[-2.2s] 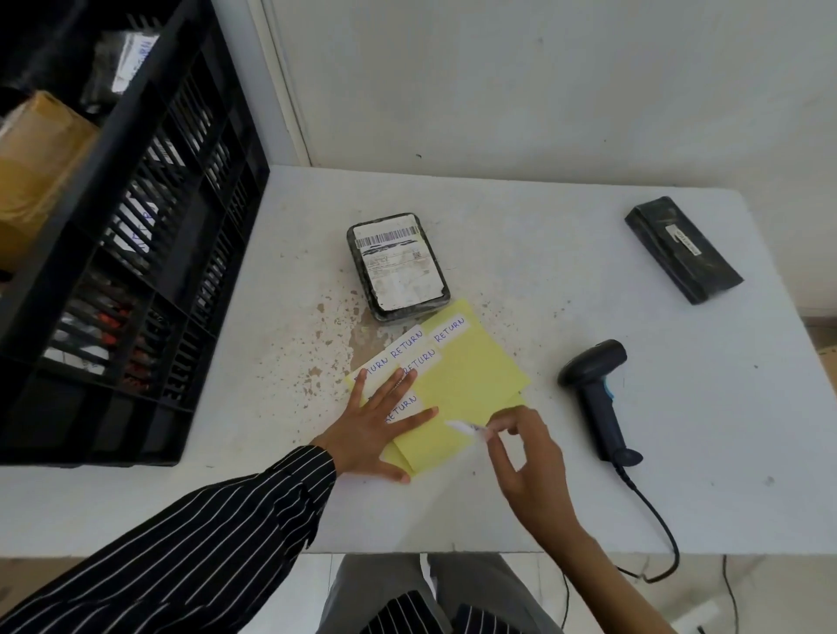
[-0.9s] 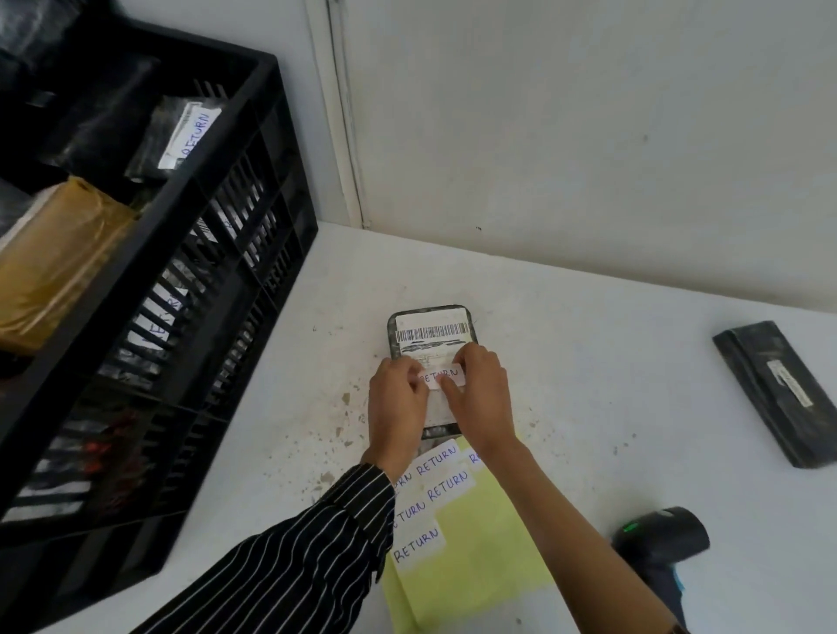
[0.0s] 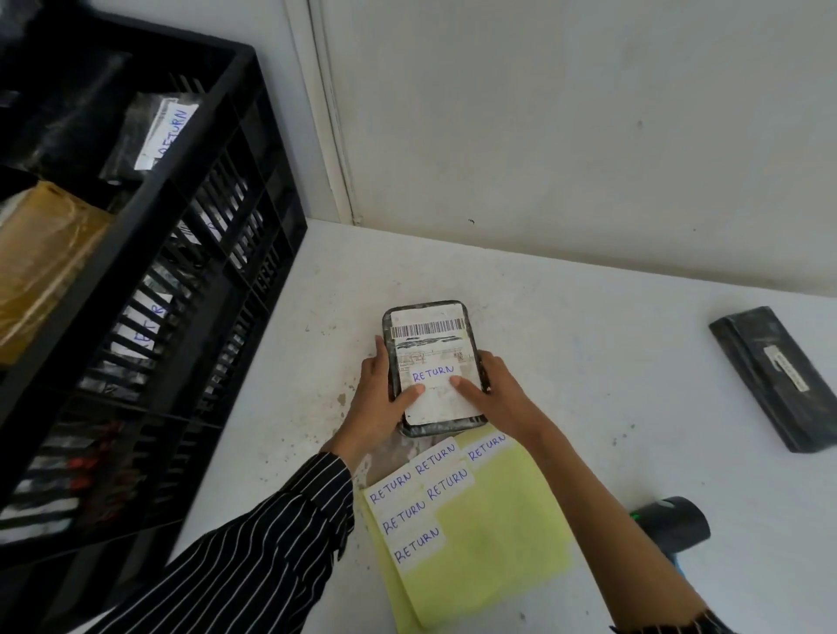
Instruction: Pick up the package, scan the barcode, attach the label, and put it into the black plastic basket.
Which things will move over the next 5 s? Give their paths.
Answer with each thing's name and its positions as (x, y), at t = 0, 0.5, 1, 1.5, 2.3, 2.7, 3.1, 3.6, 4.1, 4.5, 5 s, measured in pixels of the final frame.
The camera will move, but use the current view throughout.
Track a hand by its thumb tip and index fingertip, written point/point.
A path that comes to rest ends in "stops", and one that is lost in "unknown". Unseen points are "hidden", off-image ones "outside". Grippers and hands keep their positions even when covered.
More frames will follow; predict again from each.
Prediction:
black package with large white shipping label: (434, 367) (432, 360) (254, 372) outside outside outside outside outside outside hidden hidden
white RETURN sticker: (434, 374) (432, 368) (250, 398) outside outside outside outside outside hidden hidden hidden
left hand: (420, 381)/(380, 330) (402, 351)/(386, 324) (128, 437)/(92, 334) outside outside outside outside outside (412, 493)/(421, 494) (659, 453)/(655, 434) (742, 343)/(717, 303)
right hand: (446, 372)/(455, 359) (467, 352)/(461, 349) (322, 352)/(321, 307) outside outside outside outside outside (519, 479)/(513, 494) (762, 456)/(777, 438) (813, 417)/outside

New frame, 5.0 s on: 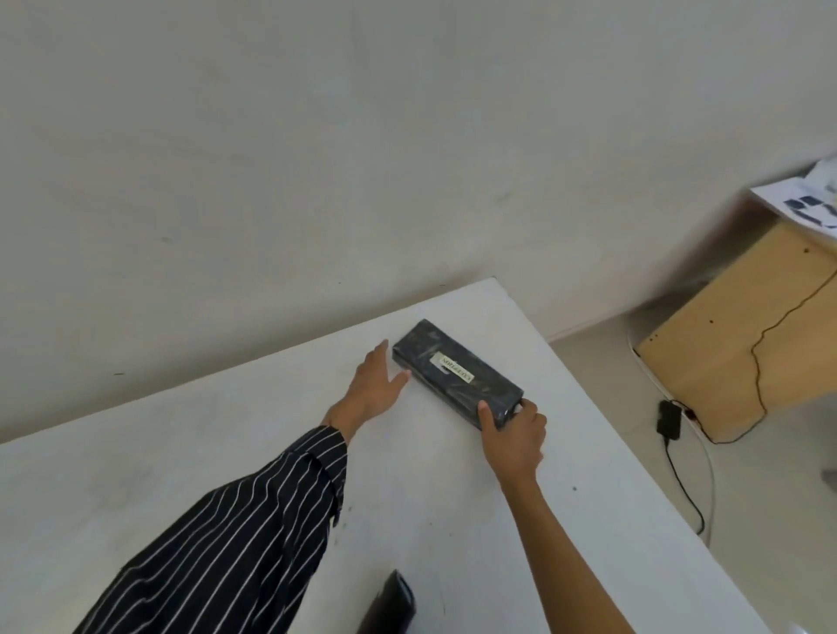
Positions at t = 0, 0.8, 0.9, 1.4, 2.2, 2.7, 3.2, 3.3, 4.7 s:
long black package with small barcode: (456, 373) (354, 480) (320, 501) (225, 591) (206, 540) (208, 534) (215, 527) (217, 526) (120, 577)
black handheld barcode scanner: (390, 612) (390, 612) (390, 612) outside outside outside outside outside outside
left hand: (409, 368)/(385, 339) (252, 466)/(254, 459) (216, 512)/(210, 483) outside (91, 618)/(117, 590) (91, 610)/(114, 578) (106, 601)/(131, 565) (110, 596)/(133, 566) outside
right hand: (484, 402)/(520, 404) (415, 510)/(420, 482) (394, 537)/(389, 509) outside/(410, 583) outside outside outside outside outside

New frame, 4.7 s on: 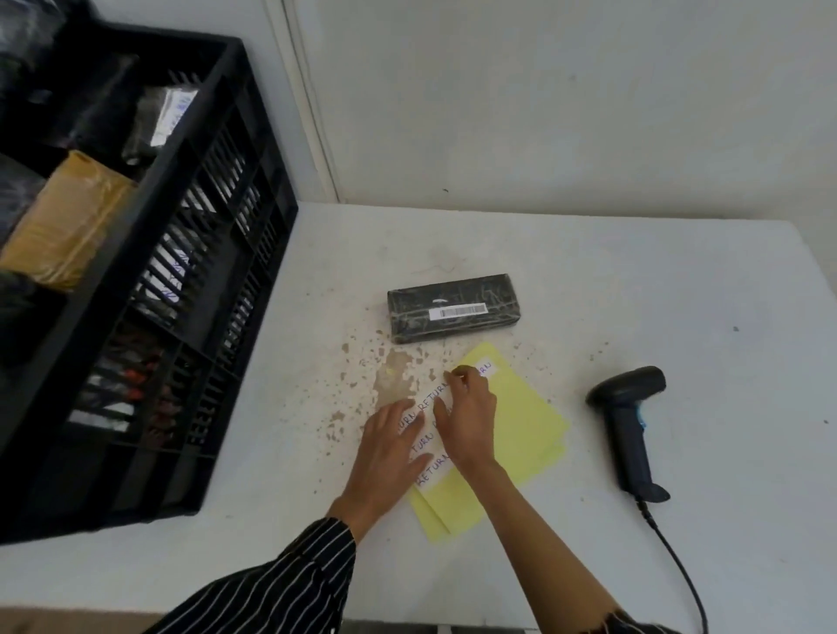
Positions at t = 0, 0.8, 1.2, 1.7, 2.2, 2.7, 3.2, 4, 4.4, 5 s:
white RETURN sticker: (435, 396) (435, 396) (430, 428) (433, 455) (500, 435) (517, 411) (484, 303) (451, 245) (448, 247) (449, 261)
yellow sticker backing sheet: (487, 438) (494, 440) (494, 441) (496, 439) (471, 458) (469, 449) stops
left hand: (429, 462)/(420, 422) (445, 463)/(450, 373) (447, 467)/(450, 371) (444, 466)/(452, 374) (412, 442)/(469, 378) (504, 393)/(483, 399) (453, 332)/(455, 317) (439, 293)/(420, 296) (435, 298)/(414, 292) (414, 298)/(381, 293)
right hand: (439, 401)/(445, 378) (450, 404)/(443, 408) (461, 421)/(454, 423) (475, 456)/(466, 455) (529, 433)/(521, 429) (496, 404)/(516, 409) (487, 322)/(496, 322) (452, 293)/(470, 282) (464, 295)/(478, 269) (499, 298)/(518, 282)

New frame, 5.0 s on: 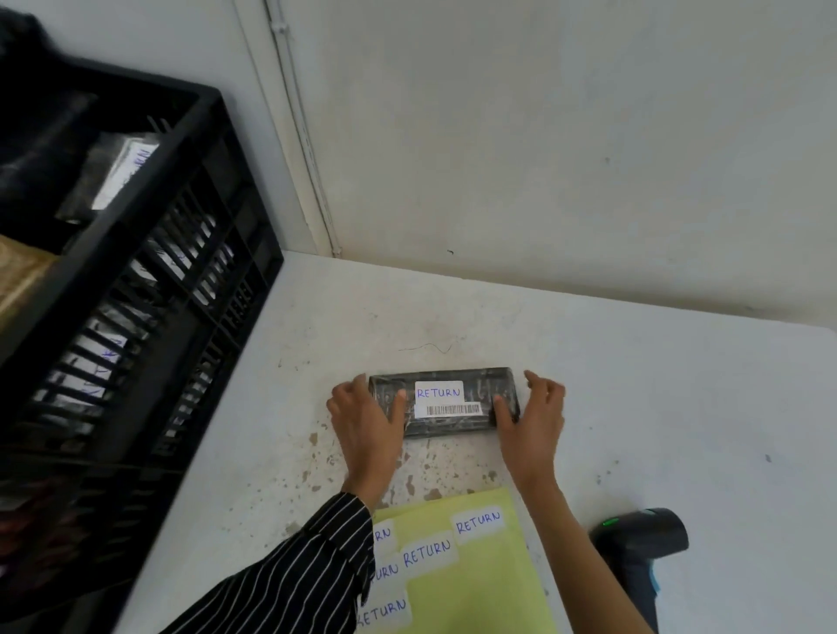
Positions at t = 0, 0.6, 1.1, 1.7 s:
long black package with small barcode: (443, 401) (420, 382) outside (6, 217)
white RETURN sticker: (439, 392) (410, 371) outside outside
left hand: (400, 388)/(363, 374) (340, 388)/(315, 370) outside outside
right hand: (499, 395)/(522, 376) (502, 359)/(505, 340) (149, 336)/(142, 288) outside/(11, 289)

